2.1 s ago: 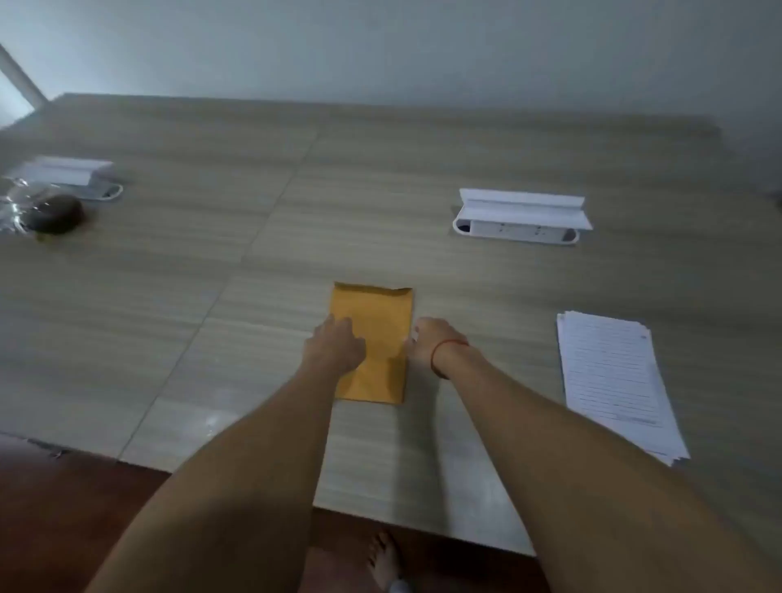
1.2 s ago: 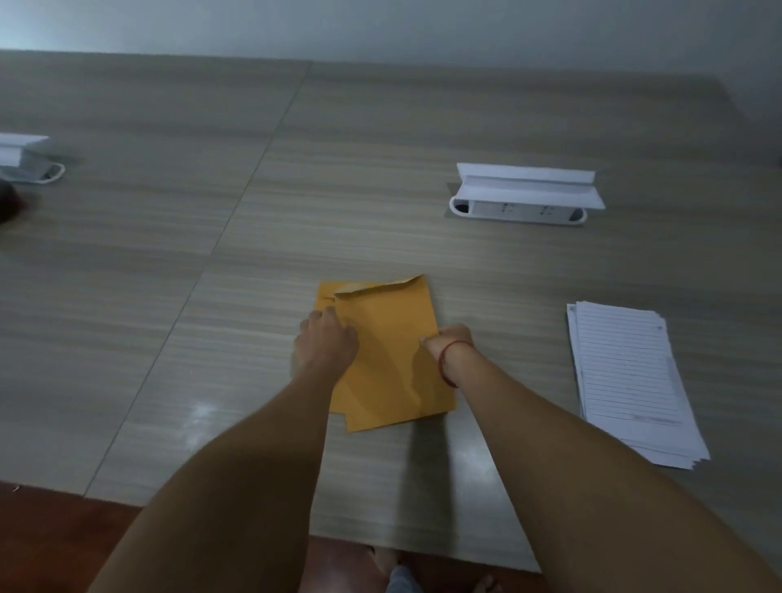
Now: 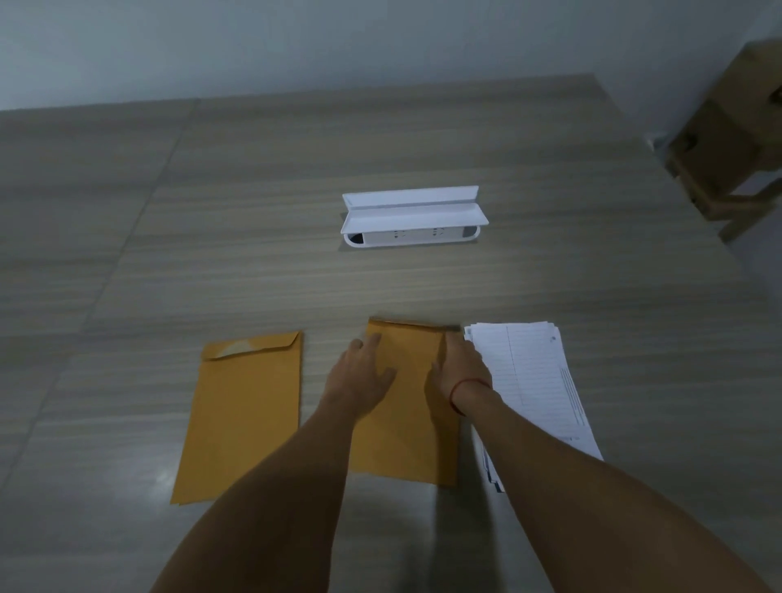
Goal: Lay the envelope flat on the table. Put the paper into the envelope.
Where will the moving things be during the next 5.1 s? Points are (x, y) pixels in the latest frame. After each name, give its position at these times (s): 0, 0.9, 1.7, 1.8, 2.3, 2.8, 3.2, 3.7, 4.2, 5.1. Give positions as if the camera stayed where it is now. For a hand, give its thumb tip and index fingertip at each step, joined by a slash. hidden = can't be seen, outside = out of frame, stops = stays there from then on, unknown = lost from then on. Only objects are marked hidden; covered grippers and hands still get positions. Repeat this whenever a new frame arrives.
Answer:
yellow-brown envelope: (408, 402) (428, 403) (428, 403) (428, 403) (428, 403) (411, 393) (410, 394) (417, 390) (421, 372) (413, 376)
lined white paper sheets: (532, 394) (525, 405) (517, 395) (519, 391) (462, 332) (434, 278) (428, 245) (422, 267) (402, 268) (411, 294)
left hand: (397, 366)/(376, 331) (466, 366)/(444, 351) (505, 402)/(472, 365) (510, 396)/(469, 362) (437, 327)/(429, 324) (382, 342)/(368, 321) (396, 348)/(380, 327) (398, 327)/(395, 325) (399, 302)/(400, 307) (395, 305)/(401, 310)
right hand: (440, 359)/(445, 340) (532, 357)/(541, 350) (534, 383)/(547, 377) (538, 378)/(547, 373) (493, 333)/(489, 326) (465, 288)/(462, 285) (450, 271)/(450, 267) (447, 284)/(444, 279) (432, 278)/(435, 269) (428, 298)/(436, 280)

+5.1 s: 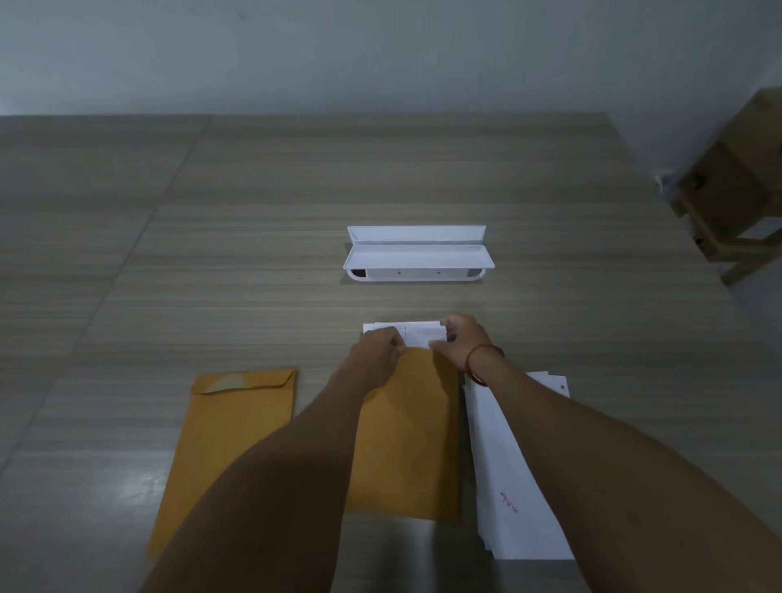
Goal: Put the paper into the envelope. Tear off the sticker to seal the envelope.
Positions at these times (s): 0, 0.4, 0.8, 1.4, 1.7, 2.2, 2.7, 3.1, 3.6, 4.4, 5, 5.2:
white sticker backing strip: (406, 350) (406, 350) (406, 350) (406, 350) (406, 350) (407, 347) (408, 347) (409, 347) (407, 348) (491, 298) stops
left hand: (394, 348)/(400, 354) (395, 345)/(398, 350) (398, 343)/(398, 348) (404, 356)/(397, 347) (405, 372)/(383, 329) (407, 376)/(379, 335) (407, 376)/(377, 335) (408, 377)/(380, 339) (408, 378)/(380, 339) (409, 381)/(387, 321) (400, 399)/(402, 371) (400, 394)/(394, 365)
right hand: (429, 343)/(439, 322) (440, 338)/(429, 338) (428, 353)/(428, 347) (433, 351)/(432, 348) (432, 353)/(437, 346) (424, 346)/(432, 345) (423, 344)/(435, 345) (422, 345)/(432, 349) (424, 346)/(428, 346) (471, 345)/(477, 326) (431, 396)/(418, 366) (442, 390)/(433, 362)

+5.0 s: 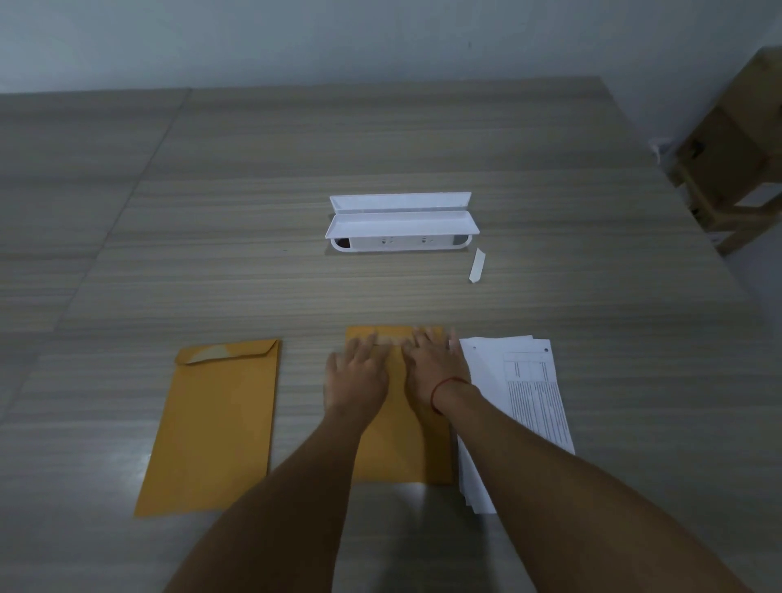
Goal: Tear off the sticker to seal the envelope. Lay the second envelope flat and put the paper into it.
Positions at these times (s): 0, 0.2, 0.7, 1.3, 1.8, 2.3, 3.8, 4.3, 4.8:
yellow-brown envelope: (401, 405) (401, 405) (396, 405) (397, 322) (390, 313) (394, 298) stops
yellow-brown envelope: (213, 424) (213, 424) (213, 424) (213, 424) (213, 424) (243, 413) (381, 432) (382, 429) (381, 425)
printed paper sheets with red writing: (519, 410) (519, 410) (519, 410) (519, 410) (519, 410) (519, 410) (519, 410) (519, 410) (509, 431)
left hand: (384, 365)/(386, 338) (383, 361)/(377, 333) (382, 362)/(374, 338) (387, 287)/(377, 264) (347, 306)/(334, 285) (212, 408)/(193, 389) (358, 409)/(336, 386) (373, 375)/(350, 334) (435, 374)/(415, 362)
right hand: (415, 362)/(403, 334) (426, 355)/(417, 329) (414, 374)/(406, 338) (402, 306)/(409, 261) (381, 308)/(383, 285) (250, 408)/(267, 394) (418, 394)/(415, 383) (402, 376)/(402, 336) (509, 366)/(505, 354)

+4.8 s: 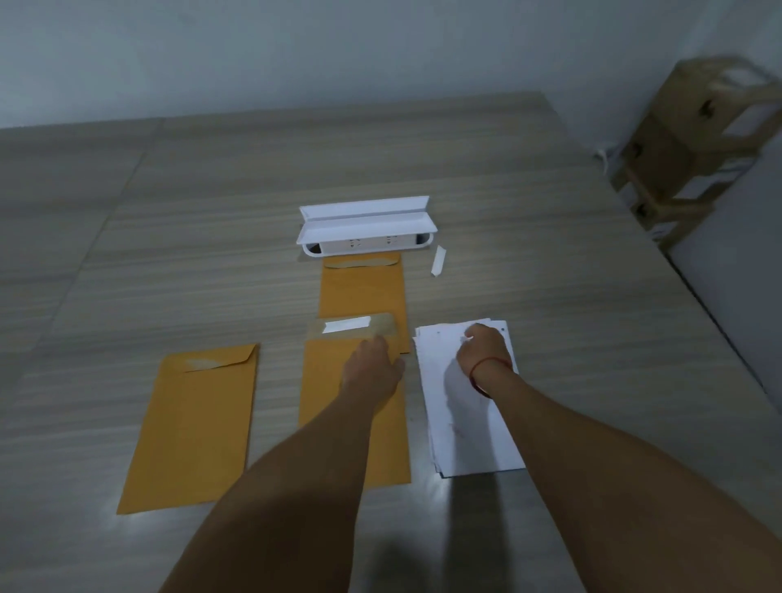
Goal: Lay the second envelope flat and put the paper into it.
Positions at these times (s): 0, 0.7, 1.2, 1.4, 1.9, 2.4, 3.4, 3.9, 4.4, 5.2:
yellow-brown envelope: (352, 410) (352, 410) (352, 410) (352, 410) (352, 410) (352, 410) (352, 406) (357, 406) (368, 400) (350, 401)
printed paper sheets with red writing: (469, 399) (482, 396) (479, 402) (481, 402) (466, 374) (392, 370) (367, 259) (351, 260) (346, 270) (342, 282)
left hand: (402, 356)/(384, 349) (458, 386)/(423, 354) (459, 388)/(421, 356) (459, 389)/(422, 356) (435, 353)/(435, 351) (359, 349)/(359, 342) (344, 357)/(335, 335) (342, 349)/(340, 337) (339, 332)/(337, 337) (346, 319)/(340, 329)
right hand: (469, 344)/(466, 336) (486, 381)/(510, 372) (486, 388)/(505, 383) (489, 387)/(492, 375) (474, 360)/(480, 350) (409, 325)/(438, 340) (406, 269)/(407, 261) (384, 275)/(385, 265) (379, 284)/(379, 274) (365, 306)/(376, 293)

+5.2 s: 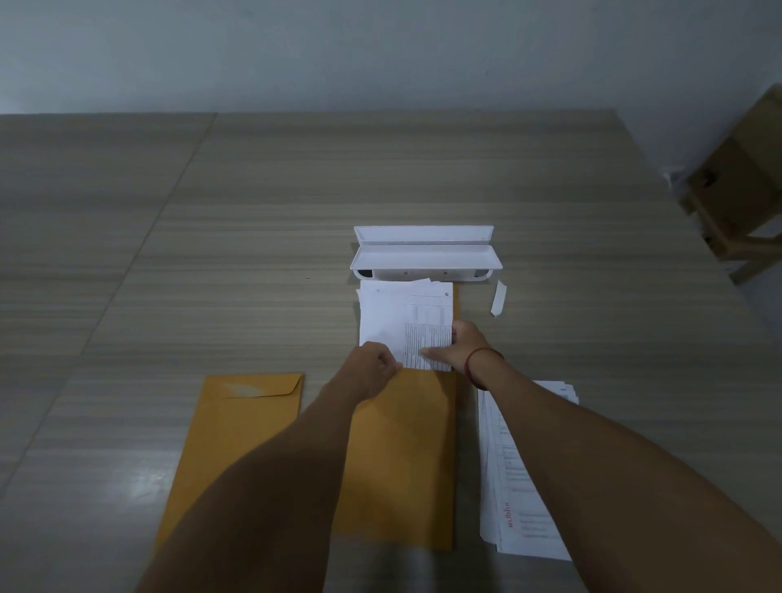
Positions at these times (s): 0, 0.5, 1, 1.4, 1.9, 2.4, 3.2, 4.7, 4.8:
yellow-brown envelope: (401, 456) (407, 460) (404, 458) (414, 458) (416, 465) (404, 466) (409, 449) (426, 459) (430, 462)
printed paper sheets with red writing: (406, 328) (404, 337) (400, 339) (409, 341) (409, 352) (408, 360) (416, 354) hidden hidden
left hand: (399, 360)/(392, 369) (401, 368)/(394, 373) (395, 366)/(389, 374) (401, 366)/(395, 374) (401, 371)/(394, 380) (398, 367)/(388, 377) (402, 355)/(393, 362) (416, 380)/(409, 367) (415, 385)/(406, 369)
right hand: (422, 349)/(432, 332) (433, 348)/(432, 339) (427, 356)/(432, 343) (428, 358)/(437, 337) (436, 357)/(443, 337) (433, 358)/(429, 343) (438, 354)/(427, 346) (441, 381)/(438, 377) (443, 385)/(441, 383)

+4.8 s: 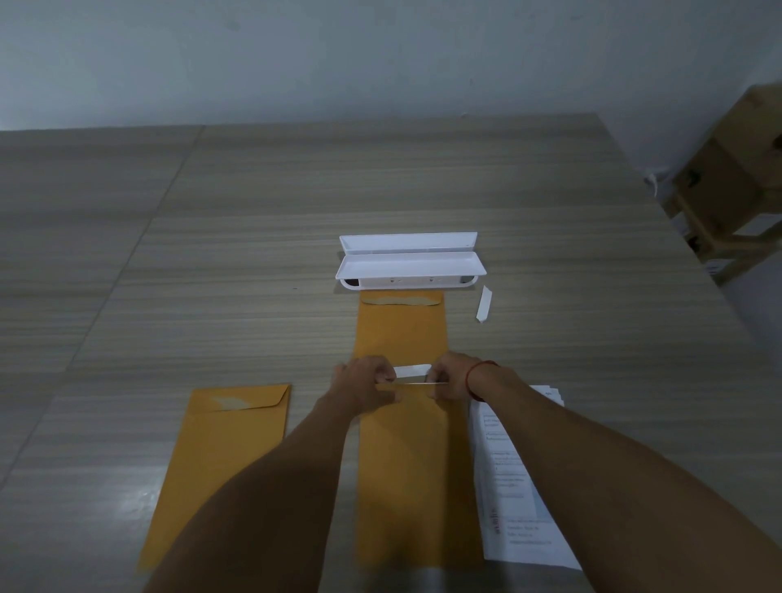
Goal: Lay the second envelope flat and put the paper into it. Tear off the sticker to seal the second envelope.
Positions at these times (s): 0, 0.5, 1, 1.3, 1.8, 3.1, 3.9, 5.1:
yellow-brown envelope: (417, 471) (416, 470) (419, 465) (418, 466) (418, 466) (424, 483) (411, 480) (404, 341)
white sticker backing strip: (412, 370) (412, 370) (404, 369) (406, 370) (402, 371) (473, 320) stops
left hand: (401, 394)/(392, 378) (394, 393)/(388, 384) (387, 388)/(376, 356) (387, 385)/(383, 360) (392, 392)/(382, 362) (388, 403)/(404, 389) (388, 430)/(372, 397) (396, 319)/(370, 290)
right hand: (428, 392)/(428, 390) (428, 390)/(423, 387) (423, 370)/(433, 355) (422, 367)/(428, 362) (420, 365)/(422, 368) (444, 397)/(430, 398) (438, 433)/(441, 392) (429, 318)/(441, 314)

